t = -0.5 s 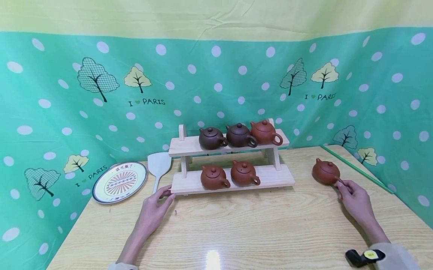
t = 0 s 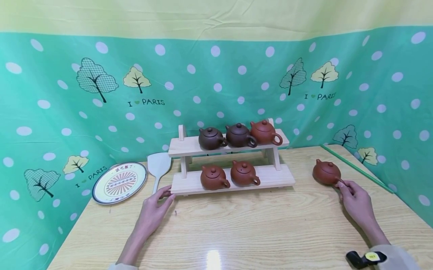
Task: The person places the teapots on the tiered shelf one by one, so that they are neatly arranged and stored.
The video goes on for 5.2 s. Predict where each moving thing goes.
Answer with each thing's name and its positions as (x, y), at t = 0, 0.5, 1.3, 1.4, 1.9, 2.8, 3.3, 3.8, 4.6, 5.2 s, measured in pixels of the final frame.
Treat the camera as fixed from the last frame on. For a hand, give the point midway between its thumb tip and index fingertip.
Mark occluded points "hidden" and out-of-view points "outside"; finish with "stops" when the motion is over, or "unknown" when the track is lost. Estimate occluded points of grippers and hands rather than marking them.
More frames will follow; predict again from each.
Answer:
reddish-brown clay teapot: (327, 173) (327, 174) (321, 173) (320, 172) (314, 170) (302, 170) (296, 170) (288, 171) (277, 172) (273, 170)
right hand: (340, 184) (341, 184) (337, 183) (335, 182) (328, 180) (317, 181) (312, 181) (303, 182) (292, 182) (286, 181)

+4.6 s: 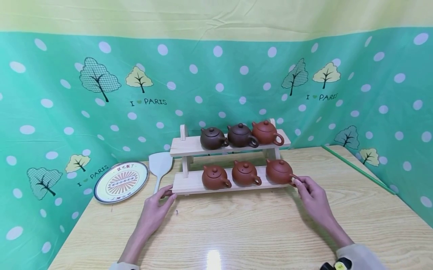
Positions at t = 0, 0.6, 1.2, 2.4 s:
right hand: (293, 182) (288, 181) (283, 180) unknown

